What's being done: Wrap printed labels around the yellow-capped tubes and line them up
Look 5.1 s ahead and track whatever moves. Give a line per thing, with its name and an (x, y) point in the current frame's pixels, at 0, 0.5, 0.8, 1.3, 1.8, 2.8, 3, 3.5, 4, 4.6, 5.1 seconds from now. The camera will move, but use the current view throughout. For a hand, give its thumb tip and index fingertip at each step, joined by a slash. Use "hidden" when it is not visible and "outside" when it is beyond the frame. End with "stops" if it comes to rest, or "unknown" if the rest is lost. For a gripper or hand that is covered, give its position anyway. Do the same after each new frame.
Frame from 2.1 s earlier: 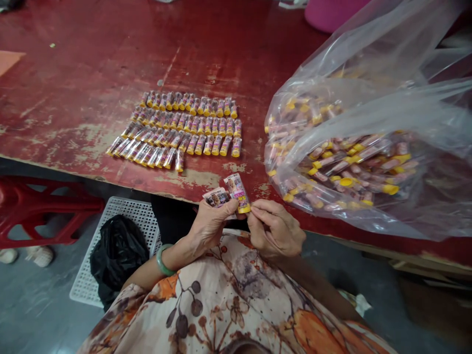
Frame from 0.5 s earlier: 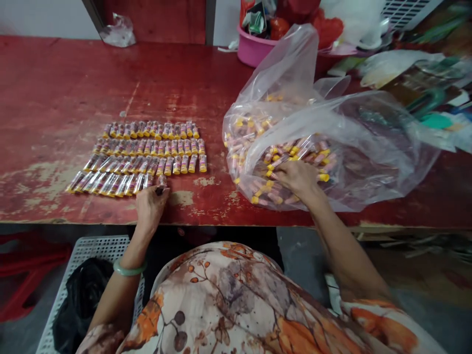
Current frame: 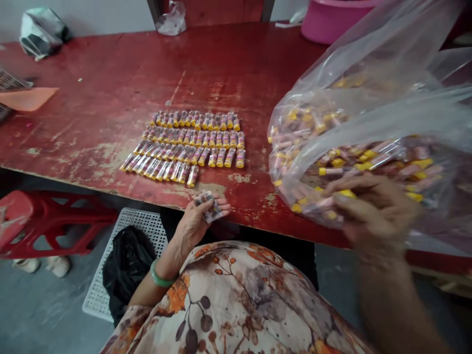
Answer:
stack of printed labels: (209, 206) (225, 211) (225, 215) (227, 214) (222, 204) (219, 208) (218, 209) (225, 218) (218, 209) (190, 204) (227, 200)
yellow-capped tube: (332, 201) (249, 229) (252, 232) (256, 236) (258, 229) (247, 227) (240, 222) (244, 215) (235, 203) (201, 172) (201, 175)
left hand: (214, 198)/(215, 196) (241, 210)/(236, 205) (235, 210)/(232, 207) (243, 215)/(239, 208) (232, 203)/(227, 198) (233, 207)/(230, 203) (233, 209)/(230, 205) (248, 224)/(242, 214) (236, 208)/(234, 206) (195, 198)/(192, 194) (243, 204)/(234, 196)
right hand: (327, 191)/(330, 184) (240, 216)/(244, 226) (244, 211)/(246, 220) (243, 219)/(245, 226) (265, 234)/(263, 227) (246, 237)/(247, 231) (252, 239)/(243, 226) (259, 228)/(253, 230) (245, 219)/(239, 216) (202, 183)/(200, 184) (322, 161)/(327, 165)

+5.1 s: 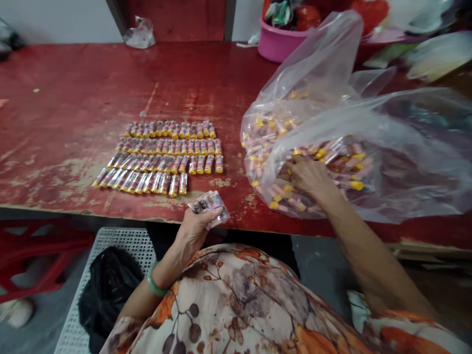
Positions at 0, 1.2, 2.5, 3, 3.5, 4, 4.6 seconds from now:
stack of printed labels: (209, 207) (206, 210) (206, 216) (206, 216) (202, 214) (209, 219) (204, 219)
yellow-capped tube: hidden (245, 226) (237, 228) (240, 231) (228, 224) (224, 218) (218, 213)
left hand: (224, 210)/(216, 202) (218, 206)/(213, 205) (218, 210)/(216, 210) (217, 208)/(215, 209) (218, 212)/(216, 209) (230, 226)/(225, 217) (225, 223)/(221, 217)
right hand: (288, 162)/(293, 165) (251, 230)/(249, 221) (240, 234)/(243, 224) (246, 237)/(248, 230) (233, 236)/(232, 234) (234, 231)/(236, 219) (229, 229)/(232, 217)

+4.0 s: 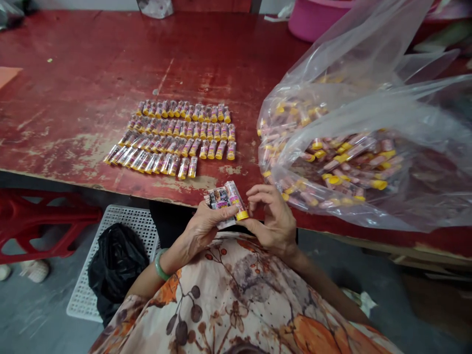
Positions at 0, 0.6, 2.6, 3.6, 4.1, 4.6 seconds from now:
stack of printed labels: (219, 202) (214, 201) (232, 194) (222, 194) (222, 193) (217, 196)
yellow-capped tube: (236, 201) (230, 196) (201, 166) stops
yellow-capped tube: hidden hidden (299, 193) (261, 212) (255, 216) (248, 211)
left hand: (241, 209)/(235, 202) (236, 206)/(231, 201) (248, 196)/(239, 190) (235, 193)/(231, 192) (232, 193)/(227, 185) (237, 194)/(232, 196)
right hand: (244, 215)/(249, 203) (239, 213)/(243, 202) (285, 197)/(293, 189) (255, 218)/(252, 206) (252, 220)/(250, 213) (249, 218)/(248, 208)

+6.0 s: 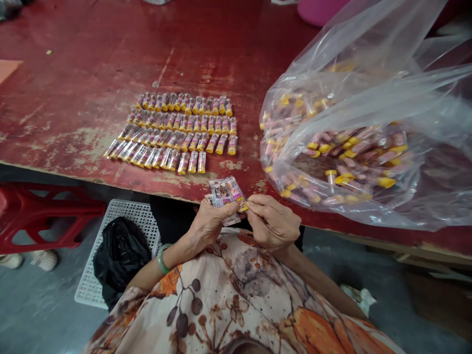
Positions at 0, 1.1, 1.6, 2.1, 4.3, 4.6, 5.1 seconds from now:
stack of printed labels: (221, 196) (193, 186) (221, 189) (228, 190) hidden (210, 196) (210, 196)
yellow-capped tube: (237, 195) (208, 159) stops
yellow-capped tube: hidden hidden hidden (288, 193) (236, 208) stops
left hand: (241, 204)/(234, 196) (196, 173)/(196, 175) (232, 184)/(229, 184) (237, 185)/(233, 183) unknown
right hand: (251, 207)/(244, 209) (212, 169)/(209, 169) (307, 154)/(309, 151) (266, 195)/(274, 189) (236, 216)/(241, 209) (234, 214)/(239, 208) (235, 213)/(238, 206)

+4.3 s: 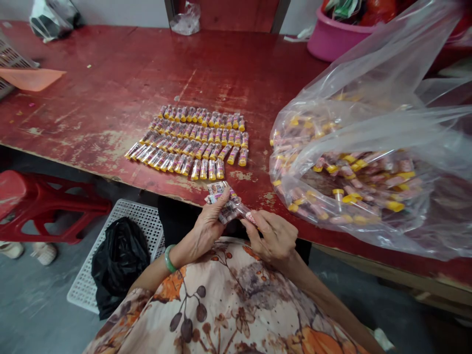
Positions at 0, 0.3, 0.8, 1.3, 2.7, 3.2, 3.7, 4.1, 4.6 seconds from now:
yellow-capped tube: (246, 213) (247, 215) (249, 215) (253, 219) (250, 214) (250, 215) (250, 212) (251, 221) (271, 216)
right hand: (245, 222)/(251, 215) (244, 220)/(249, 213) (244, 219)/(249, 212) (252, 222)/(256, 216) (249, 219)/(253, 215) (247, 223)/(247, 220) (253, 222)/(254, 218) (245, 212)/(244, 211) (267, 214)/(266, 210)

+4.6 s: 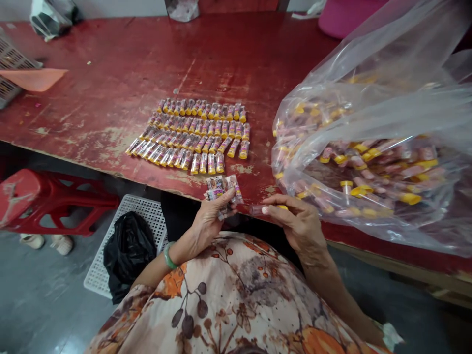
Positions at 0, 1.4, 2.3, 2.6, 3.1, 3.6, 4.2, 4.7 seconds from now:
stack of printed labels: (223, 194) (219, 189) (230, 190) (230, 191) (222, 180) (202, 180) (213, 189) (239, 189)
yellow-capped tube: (268, 209) (240, 190) (245, 186) (245, 187) (233, 175) (225, 162) stops
left hand: (234, 191)/(231, 193) (234, 189)/(232, 194) (247, 195)/(245, 201) (248, 197)/(246, 203) (236, 180)/(236, 185) (211, 170)/(211, 174) (218, 184)/(221, 184) (254, 191)/(246, 190)
right hand: (264, 208)/(264, 204) (248, 210)/(245, 195) (255, 201)/(251, 195) (254, 203)/(249, 199) (243, 187)/(236, 180) (227, 173)/(223, 175) (344, 155)/(346, 150) (296, 186)/(301, 178)

